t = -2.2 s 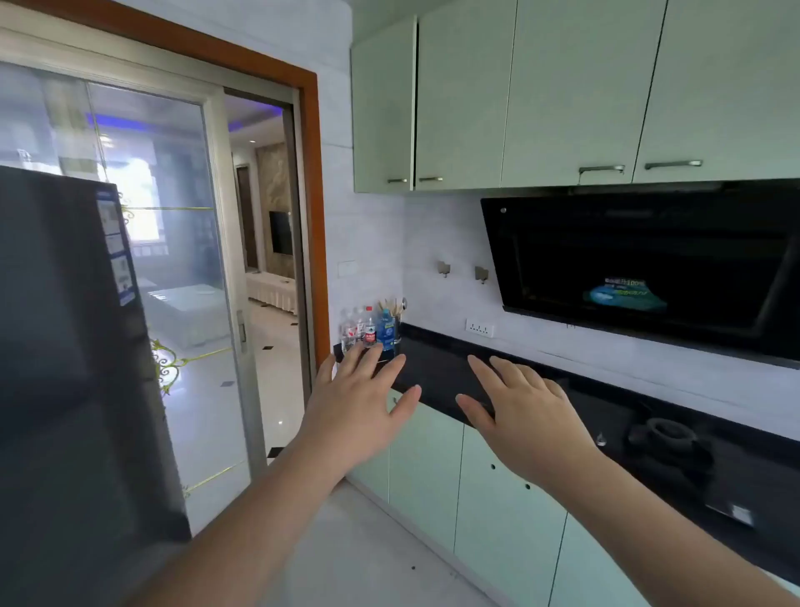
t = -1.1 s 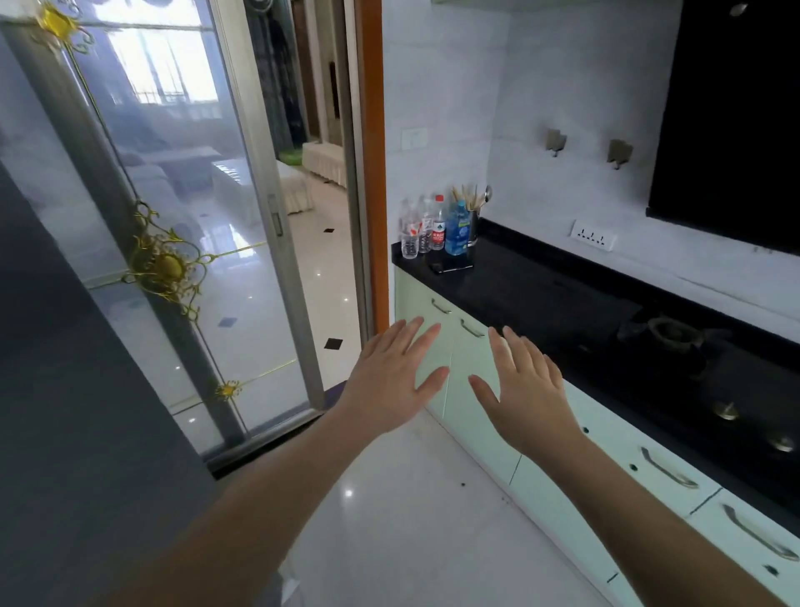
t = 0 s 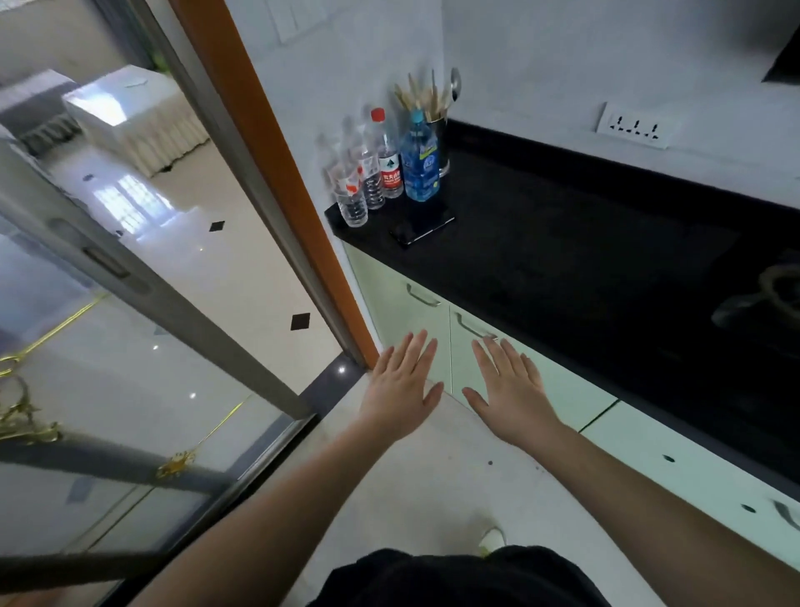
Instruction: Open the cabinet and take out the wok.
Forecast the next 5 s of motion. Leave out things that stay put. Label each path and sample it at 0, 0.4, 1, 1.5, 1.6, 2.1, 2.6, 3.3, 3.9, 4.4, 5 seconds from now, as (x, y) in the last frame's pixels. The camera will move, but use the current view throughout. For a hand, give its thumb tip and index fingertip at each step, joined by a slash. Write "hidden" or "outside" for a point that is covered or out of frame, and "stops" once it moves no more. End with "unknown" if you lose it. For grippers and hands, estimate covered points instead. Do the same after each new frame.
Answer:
pale green cabinet door: (398, 313) (398, 313) (398, 313) (390, 297) (390, 297) (379, 310) (368, 314) (354, 314) (354, 317) (343, 320) (348, 311)
pale green cabinet door: (554, 395) (554, 395) (554, 395) (535, 398) (535, 397) (535, 409) (541, 435) (552, 484) (582, 500) stops
left hand: (444, 380)/(433, 336) (431, 327)/(429, 299) (414, 317)/(426, 299) (417, 321)/(432, 297) (416, 323)/(432, 299) (387, 342)/(390, 333) (368, 340)/(358, 342) (312, 355)/(327, 357) (297, 363)/(296, 361) (259, 344)/(255, 351) (367, 350)/(378, 343)
right hand: (465, 381)/(478, 335) (445, 337)/(467, 309) (427, 324)/(456, 316) (443, 333)/(472, 322) (442, 336)/(470, 324) (419, 355)/(448, 368) (426, 405)/(446, 428) (447, 535)/(478, 522) (368, 438)/(398, 432) (311, 386)/(339, 376) (390, 385)/(424, 376)

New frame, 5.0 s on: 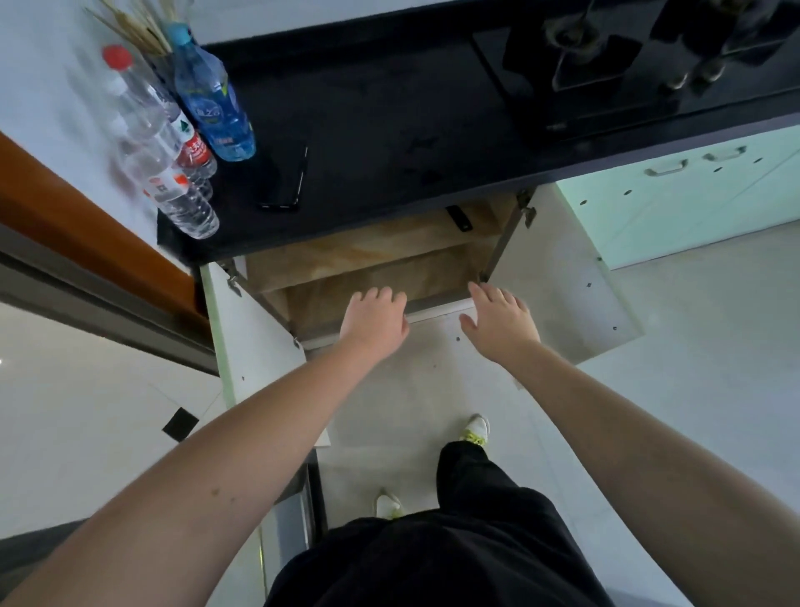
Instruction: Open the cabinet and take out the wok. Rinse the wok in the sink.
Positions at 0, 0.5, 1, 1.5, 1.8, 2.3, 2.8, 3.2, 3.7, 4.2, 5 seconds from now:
black wok with long handle: (459, 218) (459, 218) (459, 218) (440, 205) (438, 207) (434, 215) (435, 231) (444, 246) (449, 290) (483, 305) outside
left hand: (404, 311)/(397, 300) (443, 249)/(438, 231) (427, 266)/(423, 252) (433, 238)/(430, 233) (419, 227)/(419, 233) (408, 240)/(428, 250) (442, 255)/(451, 267) (479, 304)/(480, 311) (481, 361)/(484, 367) (512, 405)/(519, 419) (748, 420)/(762, 436)
right hand: (462, 310)/(472, 277) (485, 236)/(489, 214) (460, 223)/(463, 208) (445, 217)/(451, 221) (438, 221)/(440, 223) (429, 253)/(430, 258) (441, 291)/(446, 293) (463, 328)/(467, 336) (469, 399)/(474, 409) (484, 453)/(488, 470) (710, 467)/(705, 478)

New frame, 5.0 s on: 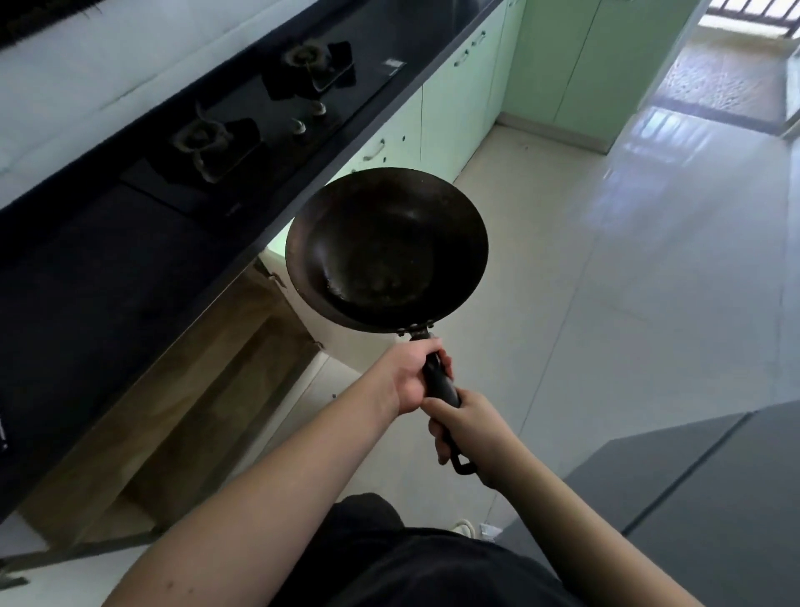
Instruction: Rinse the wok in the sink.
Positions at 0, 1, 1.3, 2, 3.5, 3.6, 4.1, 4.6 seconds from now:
black wok with long handle: (388, 250) (532, 107) (581, 47) outside outside outside outside outside
left hand: (439, 345)/(441, 355) (536, 206)/(539, 201) (579, 147)/(581, 140) (588, 58)/(588, 63) outside outside outside outside
right hand: (423, 405)/(428, 414) (510, 232)/(515, 232) (556, 170)/(562, 170) (571, 72)/(572, 73) outside outside outside outside

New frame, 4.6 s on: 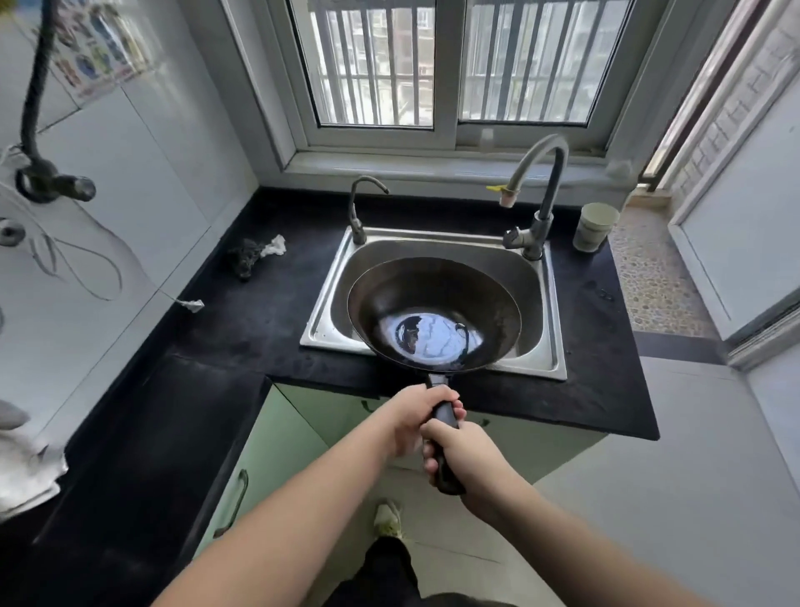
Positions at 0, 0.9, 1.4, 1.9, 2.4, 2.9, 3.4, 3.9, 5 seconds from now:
black wok with long handle: (434, 314) (443, 287) (451, 290) (451, 292) (452, 293) (452, 295) (453, 295) (452, 294) (441, 290)
left hand: (455, 400)/(454, 404) (441, 343)/(436, 345) (444, 348)/(445, 350) (433, 346)/(432, 341) (433, 348)/(432, 342) (435, 350)/(434, 344) (434, 352)/(432, 346) (434, 352)/(433, 347) (421, 333)/(434, 348)
right hand: (423, 433)/(426, 438) (410, 345)/(407, 355) (432, 328)/(446, 357) (508, 223)/(524, 231) (509, 243)/(517, 253) (499, 245)/(513, 254) (493, 244)/(508, 250) (497, 253)/(505, 258) (440, 338)/(434, 351)

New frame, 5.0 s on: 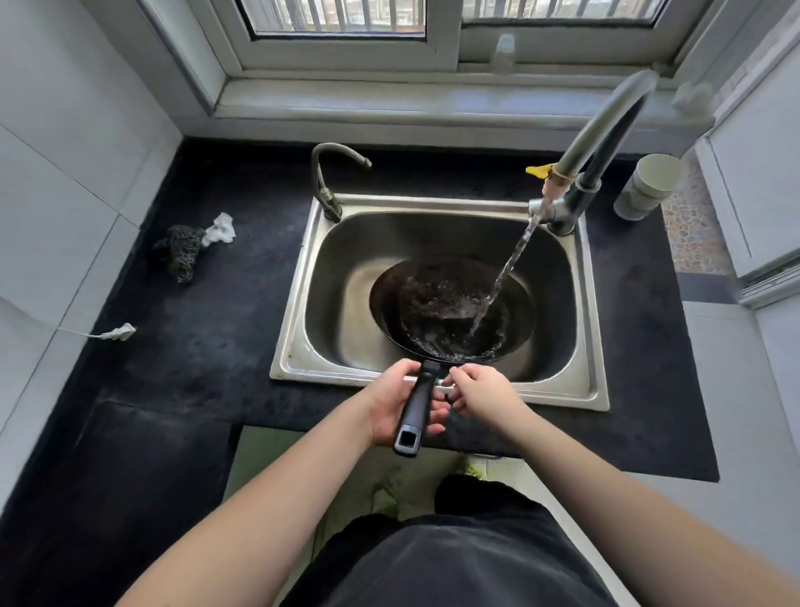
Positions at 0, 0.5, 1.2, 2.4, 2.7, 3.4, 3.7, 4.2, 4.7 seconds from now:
black wok with long handle: (451, 310) (434, 324) (480, 306) (431, 291) (430, 292) (429, 330) (440, 344) (429, 341) (439, 312)
left hand: (427, 370)/(447, 397) (429, 398)/(420, 412) (428, 449)/(429, 442) unknown
right hand: (452, 371)/(445, 391) (411, 381)/(409, 406) (409, 398)/(397, 422) (385, 385)/(391, 403) (392, 383)/(389, 409) (373, 398)/(364, 426) (384, 400)/(394, 422) (405, 437)/(406, 472) (415, 445)/(411, 472)

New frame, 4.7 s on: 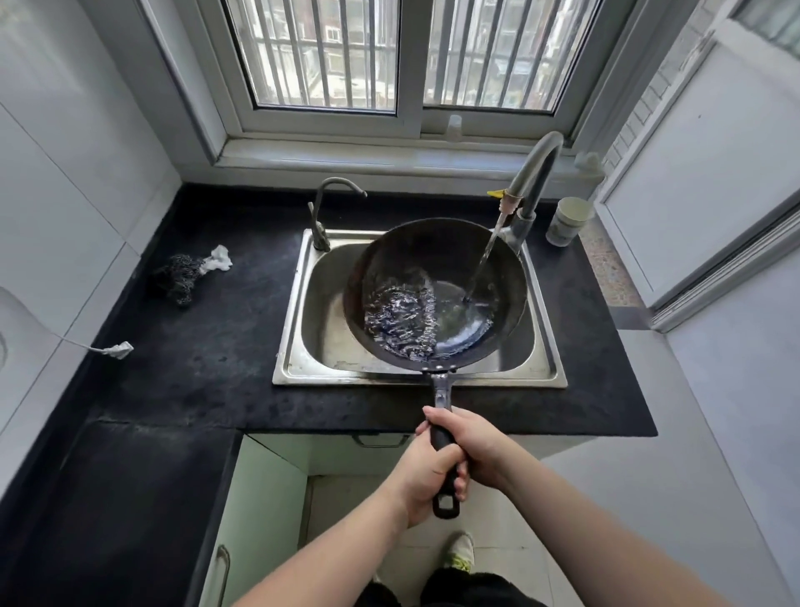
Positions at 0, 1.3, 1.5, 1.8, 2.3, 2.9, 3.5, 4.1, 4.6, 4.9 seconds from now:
black wok with long handle: (435, 294) (430, 269) (432, 266) (435, 254) (434, 230) (448, 223) (441, 253) (446, 283) (440, 305) (440, 299)
left hand: (457, 456)/(470, 436) (448, 436)/(451, 418) (451, 430)/(459, 414) (454, 419)/(458, 410) (451, 392)/(454, 389) (466, 386)/(466, 382) (490, 390)/(490, 389) (491, 393)/(488, 395) (472, 386)/(476, 385) (462, 395)/(464, 391)
right hand: (423, 408)/(421, 431) (415, 405)/(419, 410) (419, 399)/(422, 407) (420, 392)/(421, 397) (418, 369)/(418, 370) (432, 363)/(432, 367) (445, 373)/(447, 380) (443, 380)/(447, 393) (433, 366)/(454, 379) (427, 365)/(434, 380)

